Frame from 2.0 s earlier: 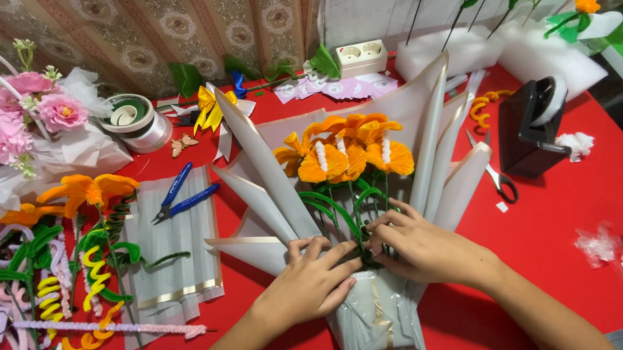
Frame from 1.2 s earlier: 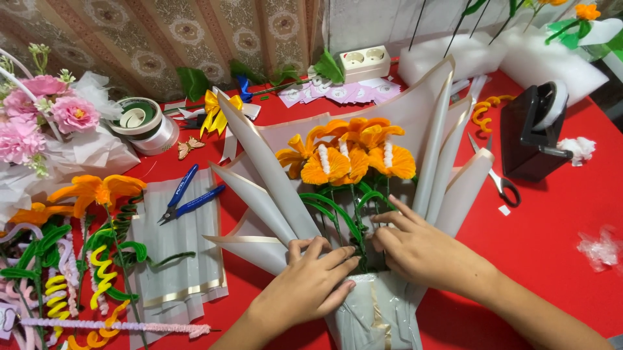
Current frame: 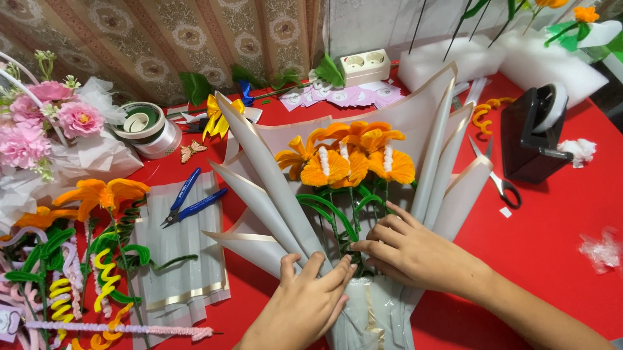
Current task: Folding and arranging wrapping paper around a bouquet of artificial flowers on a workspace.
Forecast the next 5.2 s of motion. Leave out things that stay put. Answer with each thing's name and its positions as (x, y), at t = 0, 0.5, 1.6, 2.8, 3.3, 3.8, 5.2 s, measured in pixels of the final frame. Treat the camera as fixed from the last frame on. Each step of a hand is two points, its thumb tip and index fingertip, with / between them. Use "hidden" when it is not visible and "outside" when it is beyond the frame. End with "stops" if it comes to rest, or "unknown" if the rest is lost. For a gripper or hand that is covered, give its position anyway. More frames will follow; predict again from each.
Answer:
left hand: (347, 297)/(350, 262) (349, 295)/(355, 263) (345, 290)/(351, 264) (345, 279)/(360, 256) stops
right hand: (372, 259)/(354, 245) (369, 256)/(344, 234) (367, 264)/(365, 238) (378, 248)/(377, 242) (368, 251)/(375, 237) (374, 258)/(375, 239) (378, 258)/(371, 229)

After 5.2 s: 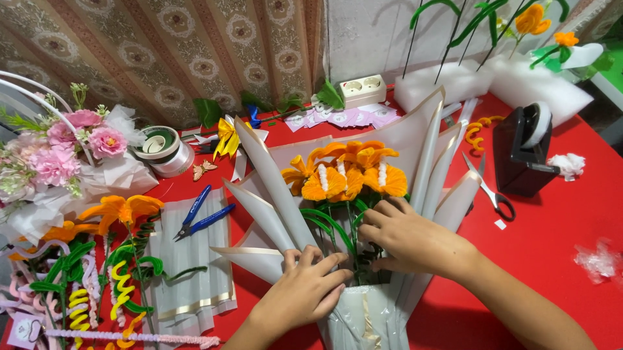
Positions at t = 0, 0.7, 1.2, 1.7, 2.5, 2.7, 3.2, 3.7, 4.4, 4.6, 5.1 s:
right hand: (377, 268)/(370, 240) (388, 245)/(378, 239) (392, 253)/(386, 250) (388, 246)/(369, 240) (368, 244)/(362, 240) (371, 244)/(361, 246) (372, 266)/(368, 236) (366, 255)/(359, 241) (380, 251)/(365, 244) (370, 252)/(357, 246) (368, 262)/(358, 247)

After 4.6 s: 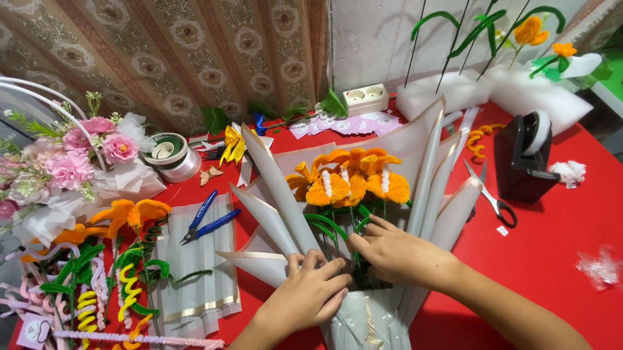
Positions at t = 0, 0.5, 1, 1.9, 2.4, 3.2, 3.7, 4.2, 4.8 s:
left hand: (345, 292)/(348, 281) (345, 292)/(348, 281) (344, 290)/(345, 281) (345, 291)/(344, 284) (346, 283)/(344, 266) (345, 282)/(339, 274) (345, 283)/(343, 268) stops
right hand: (372, 257)/(360, 251) (371, 266)/(360, 251) (373, 264)/(360, 248) (373, 259)/(355, 251) (363, 265)/(354, 251) (357, 270)/(353, 251) (357, 272)/(349, 253) (360, 263)/(355, 251) (355, 265)/(352, 253)

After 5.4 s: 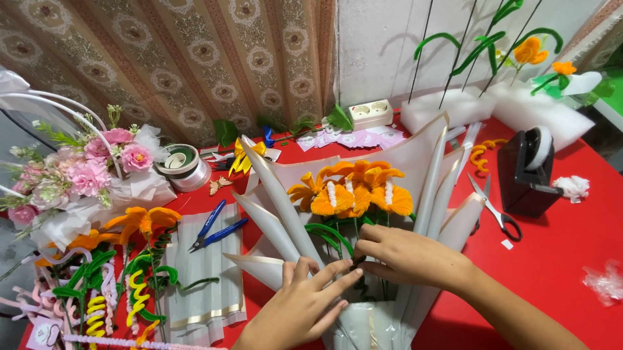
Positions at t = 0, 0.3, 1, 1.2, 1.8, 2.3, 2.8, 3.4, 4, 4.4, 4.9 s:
left hand: (346, 303)/(358, 270) (355, 306)/(361, 282) (356, 304)/(362, 276) (357, 303)/(361, 276) (350, 299)/(349, 285) (350, 276)/(342, 268) (349, 277)/(344, 268) (350, 275)/(344, 270) (350, 277)/(346, 274) (344, 276)/(340, 266) (347, 274)/(341, 271)
right hand: (364, 267)/(366, 259) (379, 255)/(390, 253) (371, 260)/(371, 255) (375, 264)/(372, 253) (377, 277)/(373, 275) (379, 289)/(376, 274) (371, 297)/(364, 272) (374, 292)/(366, 273) (374, 293)/(360, 270) (380, 267)/(352, 259) (366, 272)/(371, 258)

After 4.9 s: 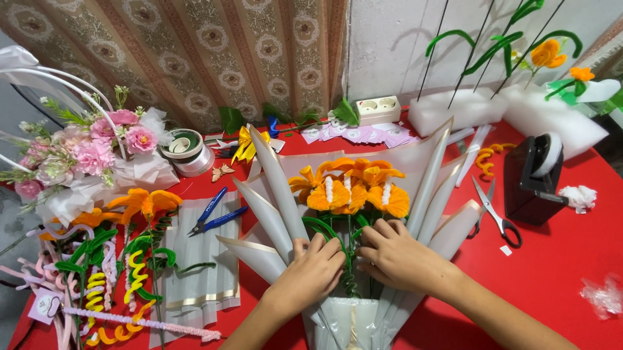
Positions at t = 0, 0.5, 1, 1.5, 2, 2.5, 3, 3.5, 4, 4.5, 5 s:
left hand: (341, 267)/(335, 263) (342, 266)/(337, 265) (335, 272)/(336, 259) (336, 270)/(337, 262) (332, 272)/(335, 259) (329, 275)/(332, 262) (330, 277)/(333, 264) (338, 278)/(339, 273) (335, 269)/(337, 265) (341, 273)/(348, 262) (341, 272)/(347, 263)
right hand: (360, 266)/(365, 253) (360, 264)/(369, 254) (357, 258)/(365, 251) (359, 264)/(367, 252) (358, 263)/(364, 250) (360, 261)/(344, 251) (355, 260)/(348, 249) (354, 258)/(346, 249) (369, 251)/(375, 243) (368, 250)/(370, 237) (361, 269)/(355, 251)

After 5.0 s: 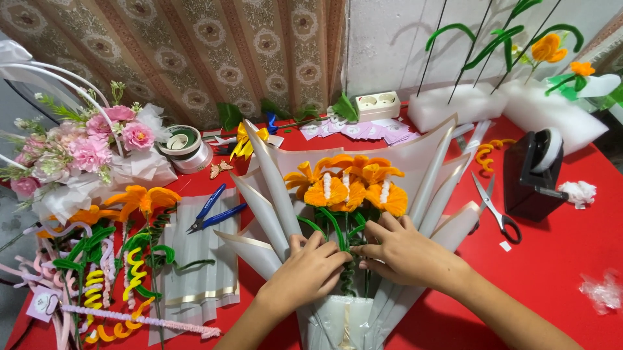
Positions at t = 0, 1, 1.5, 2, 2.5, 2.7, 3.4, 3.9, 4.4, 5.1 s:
left hand: (341, 269)/(347, 260) (337, 268)/(345, 254) (337, 268)/(347, 245) (335, 267)/(347, 247) (332, 265)/(339, 243) (334, 267)/(339, 250) (332, 265)/(339, 248) (334, 263)/(338, 247) (330, 266)/(337, 252) (330, 262)/(337, 246)
right hand: (360, 266)/(354, 248) (358, 273)/(366, 255) (361, 277)/(370, 259) (359, 271)/(360, 249) (357, 273)/(352, 244) (356, 272)/(350, 243) (362, 274)/(377, 263) (355, 272)/(358, 253) (357, 271)/(349, 248) (358, 262)/(355, 233)

